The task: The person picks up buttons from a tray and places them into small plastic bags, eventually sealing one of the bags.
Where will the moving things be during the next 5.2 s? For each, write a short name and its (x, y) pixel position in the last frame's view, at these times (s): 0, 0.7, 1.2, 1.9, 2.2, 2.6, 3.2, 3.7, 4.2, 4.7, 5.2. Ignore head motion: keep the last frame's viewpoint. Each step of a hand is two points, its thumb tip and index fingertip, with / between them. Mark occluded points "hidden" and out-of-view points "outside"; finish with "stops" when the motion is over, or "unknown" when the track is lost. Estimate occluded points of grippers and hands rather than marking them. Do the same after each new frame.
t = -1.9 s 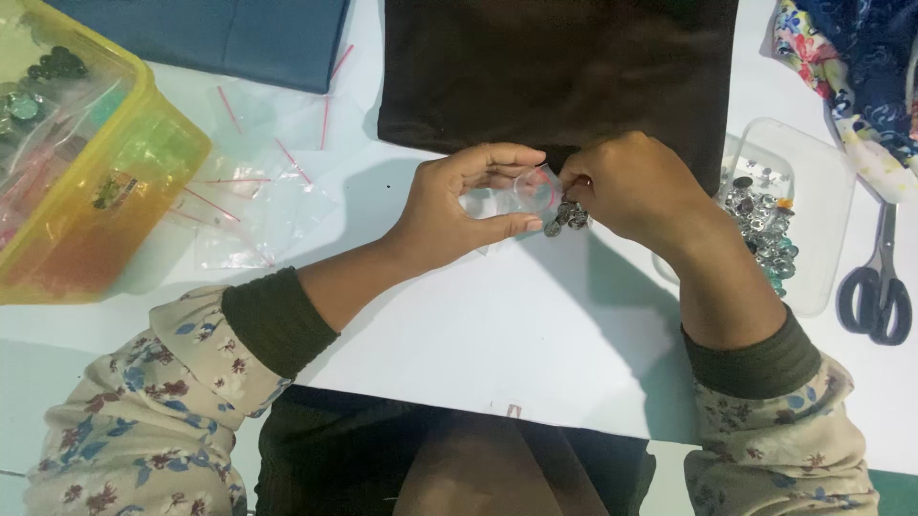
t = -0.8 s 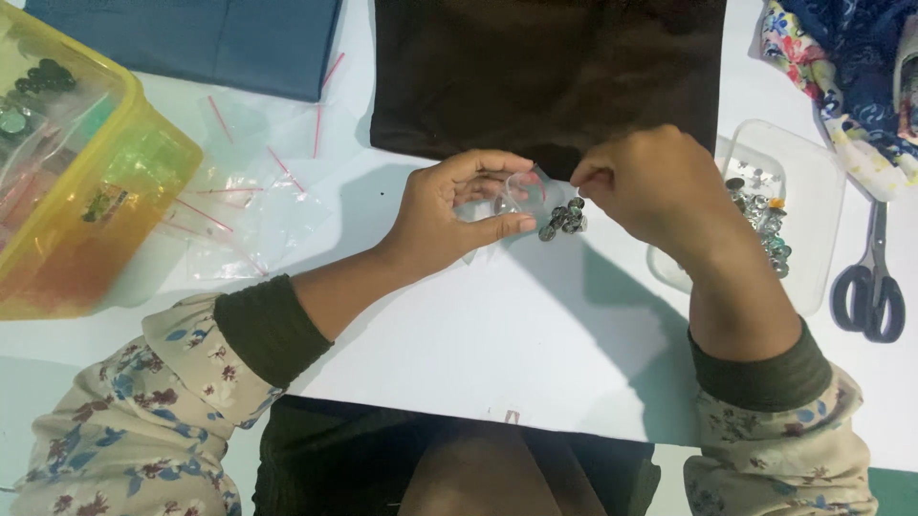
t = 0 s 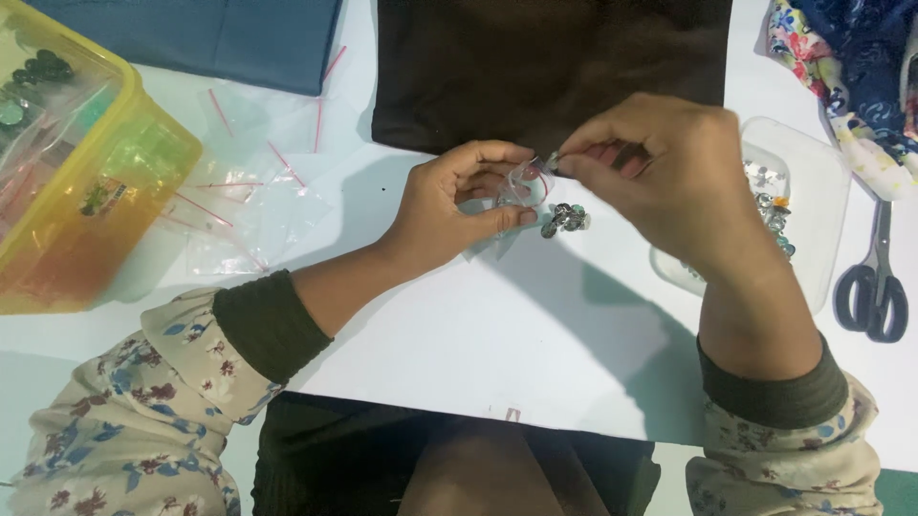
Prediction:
shiny metal button: hidden (564, 203) (564, 150) hidden hidden hidden hidden hidden hidden hidden hidden
shiny metal button: hidden hidden hidden hidden (573, 213) (550, 173) hidden hidden hidden hidden hidden
shiny metal button: hidden hidden hidden hidden (560, 221) (560, 221) (560, 221) (560, 216) (539, 174) hidden hidden
shiny metal button: (548, 229) (548, 229) (548, 229) (548, 229) (548, 229) (548, 229) (548, 229) (548, 229) (548, 229) (548, 229) (556, 211)
right hand: (567, 163)/(567, 150) (578, 201)/(575, 199) (578, 155)/(578, 143) (588, 198)/(593, 201) (583, 206)/(587, 208) (565, 175)/(561, 178) (586, 192)/(572, 195) (573, 211)/(572, 207) (558, 177)/(552, 174) (576, 205)/(569, 210) (562, 201)/(568, 201)

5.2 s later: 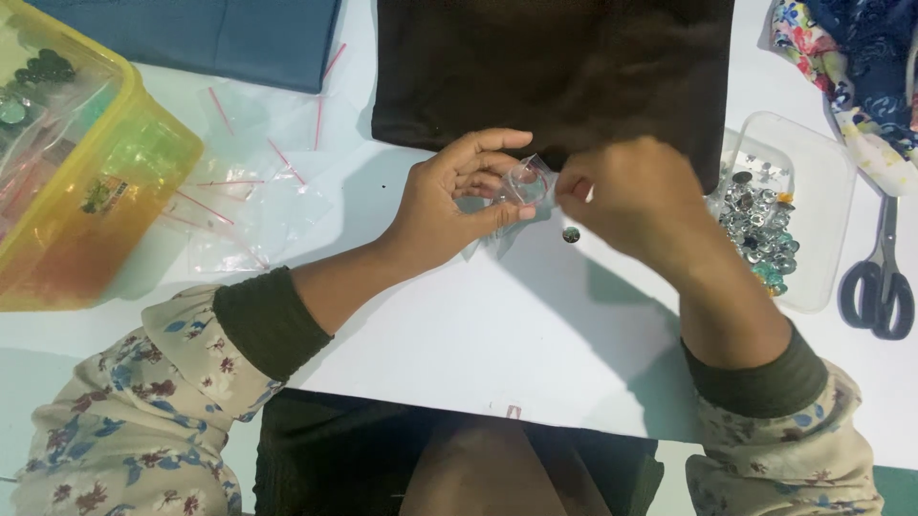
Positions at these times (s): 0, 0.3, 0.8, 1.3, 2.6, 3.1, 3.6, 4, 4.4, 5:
small clear zip bag: (518, 193) (518, 194) (520, 195) (520, 194) (517, 196) (517, 191) (516, 191) (514, 190) (526, 187) (508, 210)
shiny metal button: (556, 205) (553, 158) hidden hidden hidden hidden hidden hidden hidden hidden
dark metal button: (571, 234) (571, 234) (571, 234) (571, 234) (571, 234) (572, 210) hidden hidden hidden hidden
left hand: (533, 212)/(524, 138) (535, 213)/(529, 141) (528, 214)/(529, 142) (536, 216)/(527, 142) (533, 210)/(529, 145) (531, 204)/(529, 146) (528, 201)/(533, 144) (508, 173)/(538, 169) (531, 225)/(542, 179) (510, 182)/(519, 191)
right hand: (562, 197)/(570, 197) (565, 154)/(561, 152) (579, 168)/(568, 168) (600, 218)/(599, 213) (580, 206)/(570, 208) (581, 206)/(582, 205) (569, 160)/(535, 158) (546, 187)/(544, 178) (549, 165)/(560, 156) (520, 196)/(521, 168)

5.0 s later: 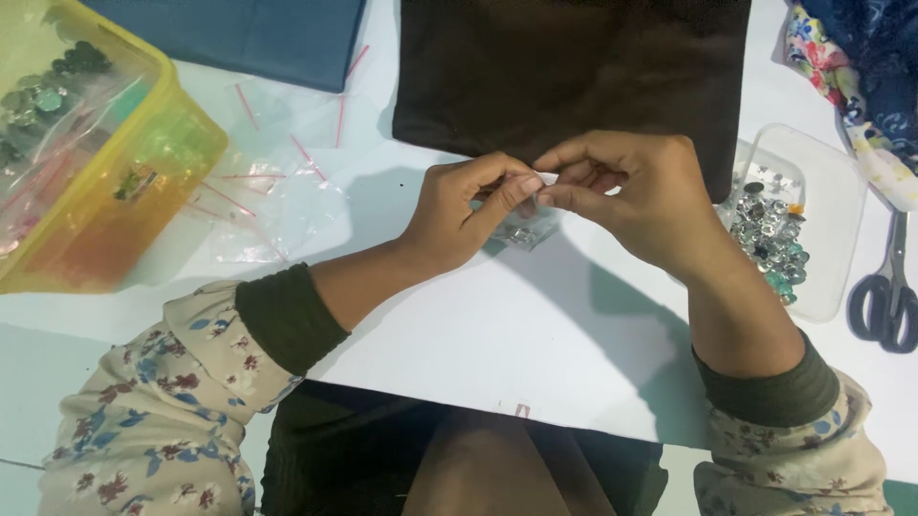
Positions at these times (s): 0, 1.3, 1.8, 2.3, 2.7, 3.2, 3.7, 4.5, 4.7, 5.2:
small clear zip bag: (526, 209) (11, 105) (81, 86) hidden hidden hidden hidden hidden hidden hidden
left hand: (530, 182)/(538, 192) outside (14, 64)/(40, 77) outside (409, 118)/(415, 130) (752, 197)/(755, 204) (708, 213)/(711, 230) (711, 207)/(716, 232) (708, 209)/(716, 226) (770, 183)/(788, 183)
right hand: (539, 196)/(540, 170) (66, 70)/(25, 85) (179, 71)/(135, 109) (215, 63)/(121, 72) (518, 174)/(487, 181) (821, 189)/(814, 176) (785, 249)/(773, 228) (776, 244)/(760, 226) (777, 233)/(769, 217) (797, 188)/(802, 174)

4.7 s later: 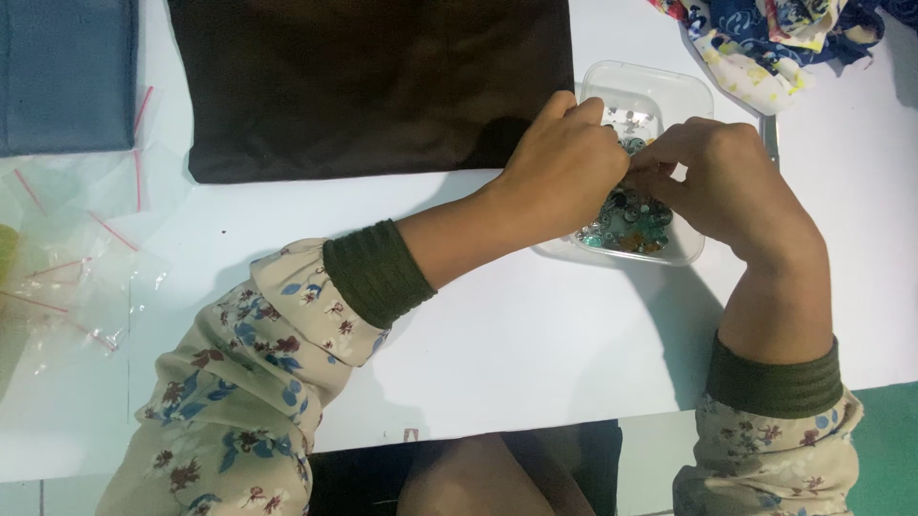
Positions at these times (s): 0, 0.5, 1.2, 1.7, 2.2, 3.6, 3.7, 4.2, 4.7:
dark metal button: hidden (619, 136) (425, 211) (409, 191) hidden (396, 182) stops
left hand: (574, 173)/(587, 189) (606, 140)/(622, 136) (413, 218)/(415, 197) (388, 199)/(394, 193) (400, 180)/(407, 165) (586, 135)/(595, 134) (583, 136)/(589, 137) (580, 142)/(582, 130) (574, 144)/(575, 145)
right hand: (643, 183)/(631, 169) (633, 139)/(633, 124) (431, 212)/(425, 203) (423, 188)/(410, 178) (425, 200)/(401, 187) (671, 118)/(637, 104) (676, 120)/(643, 115) (671, 151)/(649, 163) (665, 142)/(640, 132)

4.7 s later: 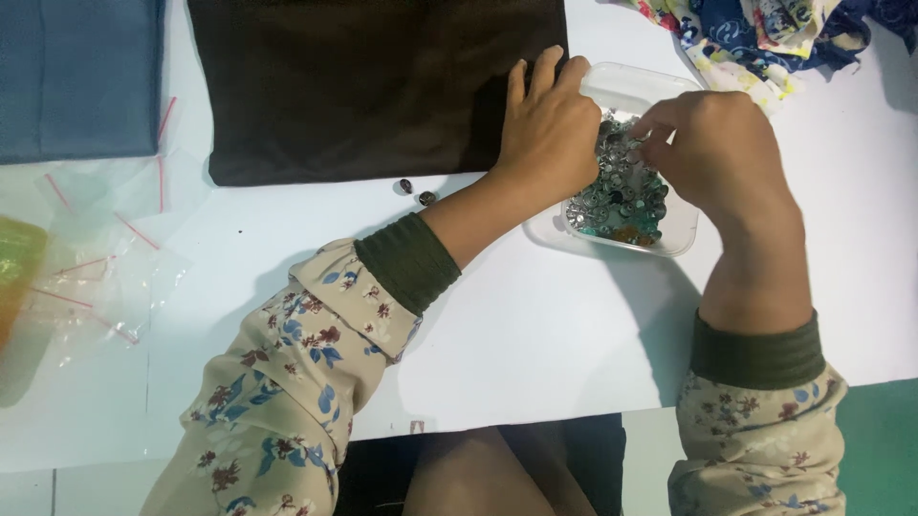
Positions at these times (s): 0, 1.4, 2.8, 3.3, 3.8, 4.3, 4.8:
left hand: (575, 149)/(576, 151) (581, 140)/(582, 132) (573, 130)/(583, 127) (579, 126)/(587, 123) (581, 131)/(586, 125) (557, 138)/(543, 143) (378, 203)/(373, 200)
right hand: (663, 146)/(639, 137) (629, 173)/(604, 166) (669, 184)/(641, 192) (671, 127)/(633, 120) (640, 163)/(612, 164) (621, 128)/(616, 125) (427, 189)/(417, 182)

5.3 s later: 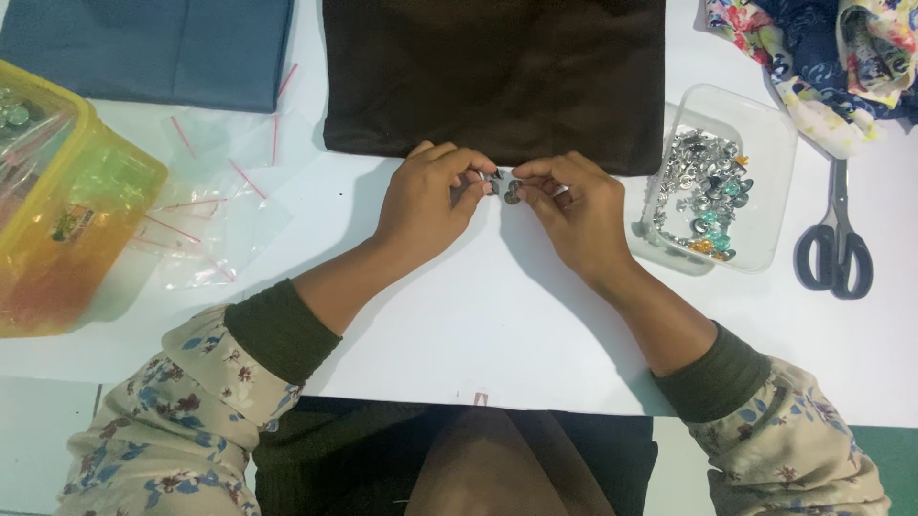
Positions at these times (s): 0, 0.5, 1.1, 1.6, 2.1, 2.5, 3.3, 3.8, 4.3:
left hand: (483, 187)/(490, 178) (493, 177)/(508, 165) (667, 205)/(690, 191) (683, 165)/(687, 186) (674, 169)/(681, 192) (693, 171)/(702, 170) (691, 169)/(714, 161) (669, 164)/(703, 172) (722, 156)/(737, 136)
right hand: (521, 188)/(519, 174) (531, 177)/(524, 168) (753, 148)/(742, 144) (732, 171)/(724, 151) (734, 166)/(728, 170) (754, 158)/(743, 148) (713, 180)/(723, 169) (750, 166)/(754, 171) (753, 146)/(753, 145)

